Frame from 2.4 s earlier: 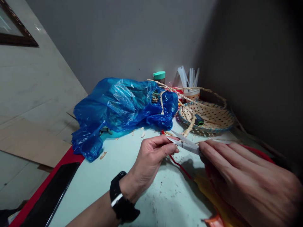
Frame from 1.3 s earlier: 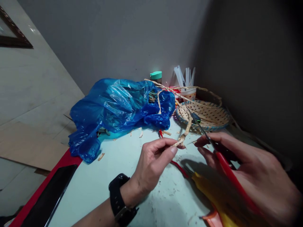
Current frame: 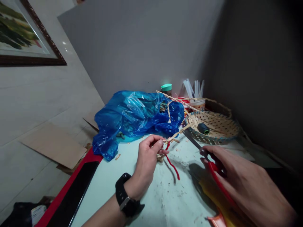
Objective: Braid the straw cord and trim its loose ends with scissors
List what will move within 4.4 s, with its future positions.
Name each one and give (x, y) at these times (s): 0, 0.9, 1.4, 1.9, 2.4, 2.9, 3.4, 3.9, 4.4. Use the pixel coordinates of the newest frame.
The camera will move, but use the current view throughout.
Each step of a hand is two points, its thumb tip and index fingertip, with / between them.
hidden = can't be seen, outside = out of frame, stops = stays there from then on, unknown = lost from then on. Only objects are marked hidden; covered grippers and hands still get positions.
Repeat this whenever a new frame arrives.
red-handled scissors: (211, 165) hidden hidden (184, 173) stops
braided straw cord: (177, 134) (161, 133) (171, 134) (173, 135) (166, 136) (172, 137) (169, 136) (168, 137) (171, 138)
left hand: (165, 141)/(166, 143) (147, 158)/(152, 157) (163, 165)/(167, 166) (168, 167)/(172, 172) (164, 165)/(165, 166) (166, 166)/(169, 165) (166, 166)/(169, 166) (164, 167)/(166, 165) (166, 167)/(171, 164)

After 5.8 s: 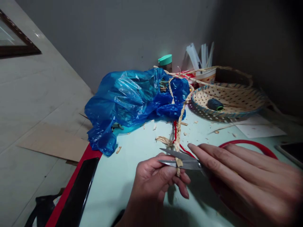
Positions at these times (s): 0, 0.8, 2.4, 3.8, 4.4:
red-handled scissors: (202, 166) (202, 166) (205, 169) (235, 152) (244, 164)
braided straw cord: (180, 121) (185, 125) (184, 125) (187, 123) (206, 137)
left hand: (180, 165)/(183, 169) (176, 163)/(181, 170) (184, 171)/(189, 171) (181, 165)/(185, 169) (202, 190)/(210, 208)
right hand: (214, 171)/(193, 152) (219, 169)/(193, 154) (219, 171)/(196, 155) (210, 154)/(195, 148) (210, 169)/(206, 159)

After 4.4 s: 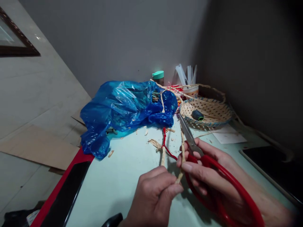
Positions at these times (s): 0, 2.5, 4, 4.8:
red-handled scissors: (205, 160) (186, 169) (225, 150) (218, 164)
braided straw cord: (183, 140) (166, 127) (201, 132) (191, 136)
left hand: (178, 183)/(184, 199) (163, 175)/(173, 190) (184, 198)/(198, 205) (183, 187)/(186, 188)
right hand: (181, 163)/(182, 158) (196, 171)/(181, 158) (195, 147)/(189, 144) (188, 162)/(180, 159)

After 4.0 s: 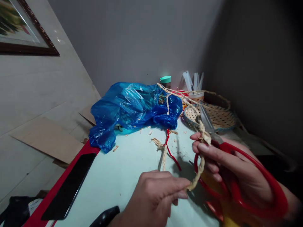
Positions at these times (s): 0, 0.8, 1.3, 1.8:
red-handled scissors: (223, 147) (215, 158) (206, 160) (211, 157)
braided straw cord: (203, 131) (193, 134) (186, 135) (189, 145)
left hand: (183, 188)/(195, 197) (183, 177)/(185, 180) (171, 165)/(176, 176) (176, 171)/(183, 181)
right hand: (196, 143)/(191, 142) (189, 154)/(182, 154) (178, 157)/(180, 159) (184, 152)/(185, 158)

